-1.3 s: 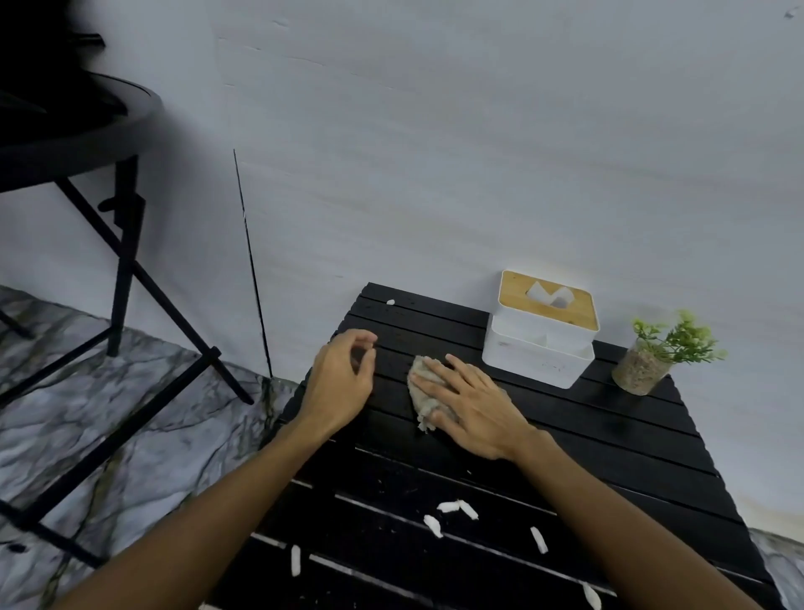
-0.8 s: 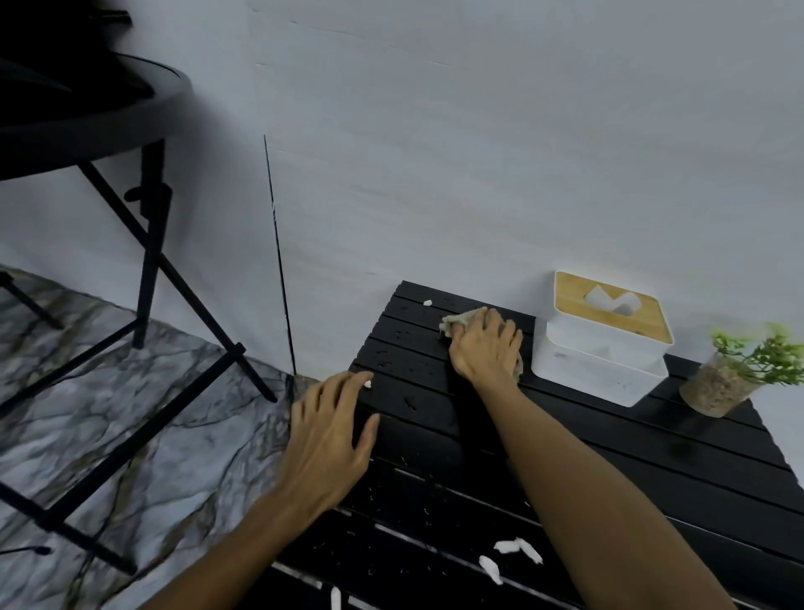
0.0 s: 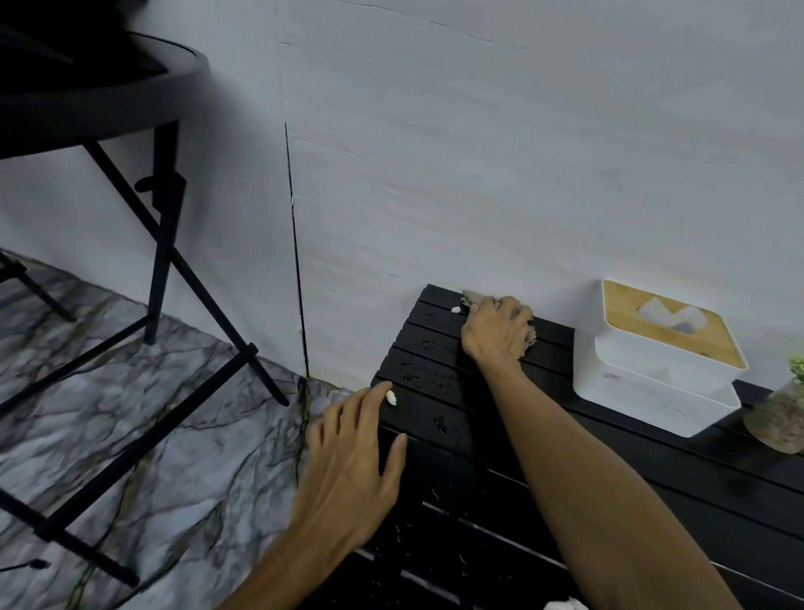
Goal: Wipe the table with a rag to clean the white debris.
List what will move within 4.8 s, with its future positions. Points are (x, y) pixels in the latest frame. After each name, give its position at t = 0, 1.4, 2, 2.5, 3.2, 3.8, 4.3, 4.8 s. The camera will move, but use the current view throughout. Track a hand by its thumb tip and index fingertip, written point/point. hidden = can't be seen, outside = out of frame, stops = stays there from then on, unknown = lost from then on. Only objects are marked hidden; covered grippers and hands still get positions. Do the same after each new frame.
gray rag: (490, 311) (406, 323) (411, 347) (394, 428) (357, 419) (538, 406) (434, 379) (561, 457)
small white debris piece: (391, 397) (391, 397) (391, 397) (405, 468) (417, 504) (429, 537) stops
left hand: (403, 436)/(387, 384) (403, 436)/(391, 389) (399, 443)/(391, 401) (385, 512)/(388, 489) (353, 506)/(355, 500) (365, 515)/(380, 480) (375, 525)/(389, 475) (371, 518)/(382, 476)
right hand: (479, 312)/(493, 313) (411, 335)/(401, 330) (416, 355)/(414, 335) (403, 446)/(384, 444) (367, 439)/(350, 428) (546, 369)/(526, 370) (430, 399)/(419, 381) (557, 426)/(534, 418)

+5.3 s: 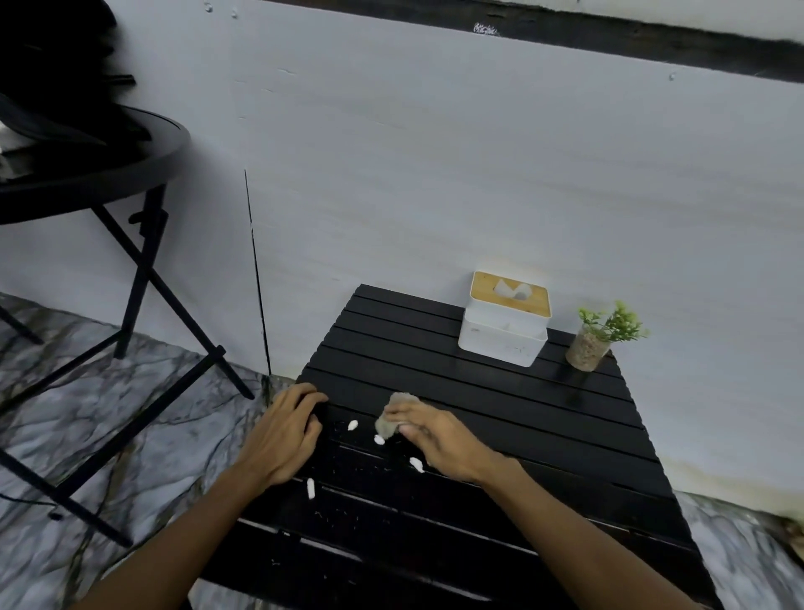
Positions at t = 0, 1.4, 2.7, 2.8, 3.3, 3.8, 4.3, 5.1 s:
gray rag: (394, 413) (478, 409) (352, 425) (359, 436) (400, 377) (369, 372) (323, 384) (305, 415)
left hand: (316, 415)/(325, 396) (313, 438)/(325, 416) (301, 442)/(313, 408) (300, 443)/(313, 408) (297, 442)/(310, 407) (297, 441)/(309, 404) (298, 441)/(309, 406) (272, 419)/(283, 390)
right hand: (402, 430)/(388, 420) (484, 418)/(479, 406) (348, 443)/(336, 433) (353, 458)/(340, 449) (411, 343)/(396, 348) (329, 373)/(335, 363) (330, 392)/(334, 370) (303, 436)/(308, 398)

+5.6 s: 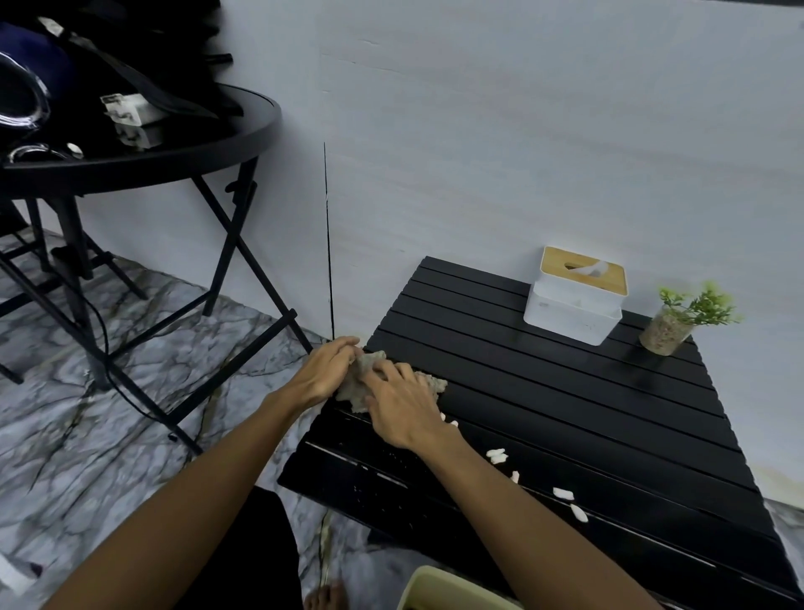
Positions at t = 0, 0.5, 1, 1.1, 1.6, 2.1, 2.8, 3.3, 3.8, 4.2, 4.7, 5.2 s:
gray rag: (364, 381) (345, 418) (342, 423) (342, 426) (337, 431) (337, 436) (385, 481) (435, 509) (402, 397) (430, 446) (486, 411) (477, 485)
left hand: (347, 354)/(360, 344) (346, 354)/(366, 358) (347, 355)/(367, 363) (351, 357)/(368, 367) (351, 359)/(368, 369) (353, 363)/(370, 370) (349, 373)/(369, 369) (351, 375)/(368, 366) (352, 375)/(368, 364) (373, 383)/(376, 365) (409, 422)/(413, 398) (413, 440)/(420, 411)
right hand: (370, 400)/(361, 375) (362, 433)/(340, 409) (334, 464)/(312, 446) (338, 476)/(311, 456) (320, 467)/(310, 437) (317, 481)/(301, 459) (388, 511)/(352, 492) (451, 494)/(414, 498) (414, 390)/(396, 383) (446, 449)/(425, 434) (505, 402)/(487, 394) (487, 475)/(469, 464)

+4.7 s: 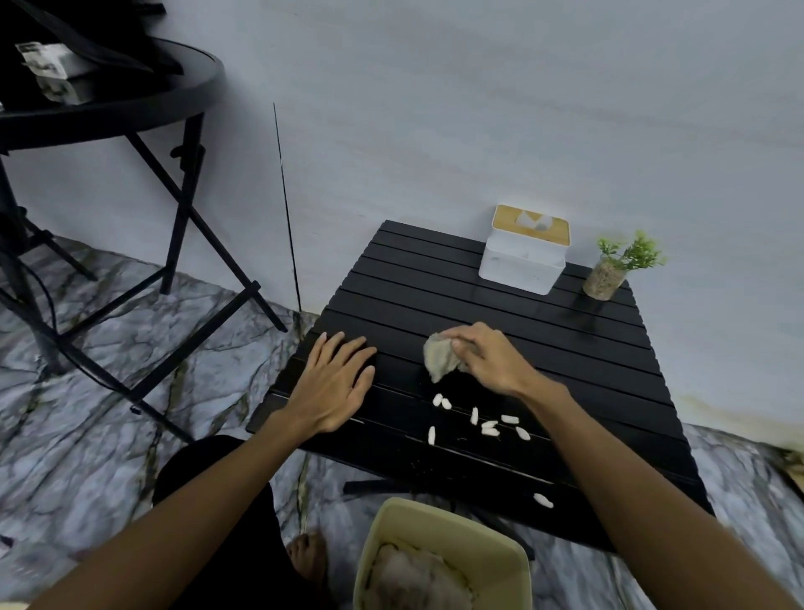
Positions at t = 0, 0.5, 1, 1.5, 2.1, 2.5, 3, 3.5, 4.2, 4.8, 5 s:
gray rag: (441, 355) (432, 418) (402, 412) (514, 399) (500, 422) (496, 463) (539, 420) (513, 454) (465, 471) (532, 403) (514, 398)
left hand: (369, 369)/(373, 348) (373, 384)/(380, 359) (374, 388)/(380, 362) stops
right hand: (457, 345)/(441, 340) (441, 408)/(425, 401) (412, 415)/(398, 391) (515, 380)/(499, 372) (516, 438)/(513, 409) (518, 462)/(502, 441) (535, 440)/(534, 414) (520, 485)/(504, 444) (473, 497)/(457, 455) (536, 408)/(550, 374) (511, 399)/(531, 371)

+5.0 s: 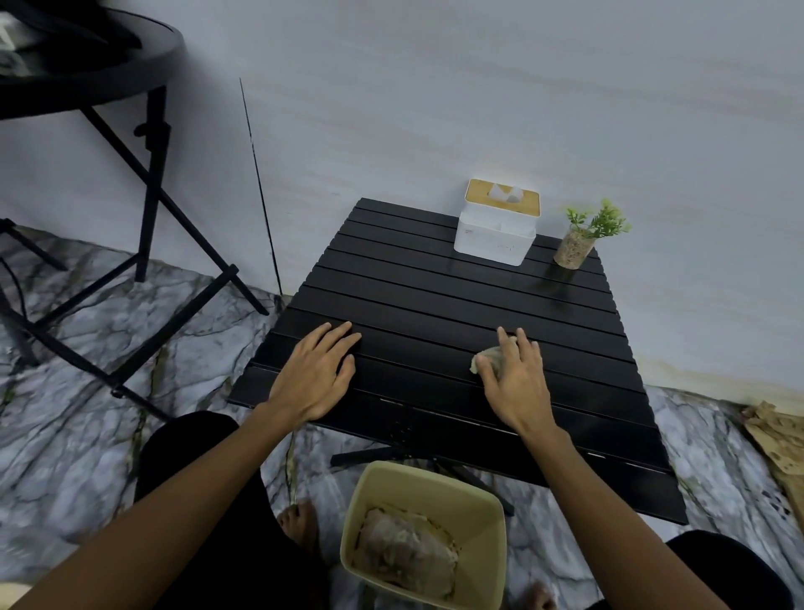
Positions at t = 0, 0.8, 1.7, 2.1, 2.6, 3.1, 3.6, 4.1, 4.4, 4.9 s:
gray rag: (487, 361) (383, 426) (432, 429) (523, 378) (440, 384) (488, 342) (358, 366) (499, 333) (390, 314) (407, 298)
left hand: (349, 359)/(355, 335) (347, 360)/(355, 335) (348, 360)/(355, 335) (348, 360)/(355, 335) (347, 359)/(355, 335) (349, 359)/(356, 334) (319, 352)/(326, 329) (296, 354)/(301, 330) (281, 351)/(283, 326) (277, 350)/(281, 325)
right hand: (484, 361)/(503, 335) (387, 446)/(372, 412) (438, 443)/(423, 419) (532, 352)/(518, 341) (446, 404)/(439, 375) (499, 347)/(492, 340) (365, 381)/(354, 358) (498, 346)/(513, 331) (387, 337)/(399, 303) (412, 318)/(409, 305)

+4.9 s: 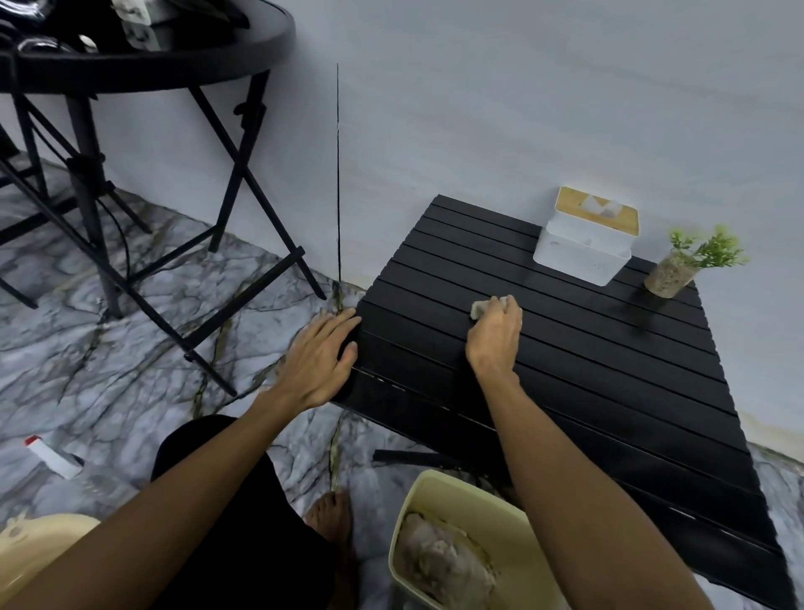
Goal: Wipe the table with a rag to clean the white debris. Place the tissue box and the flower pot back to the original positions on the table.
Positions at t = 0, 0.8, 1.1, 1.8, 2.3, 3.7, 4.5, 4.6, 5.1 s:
gray rag: (485, 308) (325, 360) (379, 383) (621, 443) (700, 476) hidden hidden hidden hidden
white tissue box with wooden lid: (587, 235) (587, 235) (587, 235) (587, 235) (587, 235) (588, 234) (545, 203) (534, 199) (517, 215)
left hand: (353, 344)/(358, 319) (319, 307)/(341, 308) (348, 321)/(358, 316) (463, 393)/(460, 359) (485, 400)/(484, 368) (566, 263)/(565, 200) (525, 240)/(527, 187) (514, 237)/(514, 184) (497, 244)/(497, 193)
right hand: (487, 330)/(485, 315) (330, 388)/(316, 379) (385, 408)/(374, 382) (627, 473)/(631, 453) (708, 515)/(718, 488) (575, 275)/(643, 224) (537, 248)/(580, 203) (527, 242)/(571, 197) (511, 249)/(549, 211)

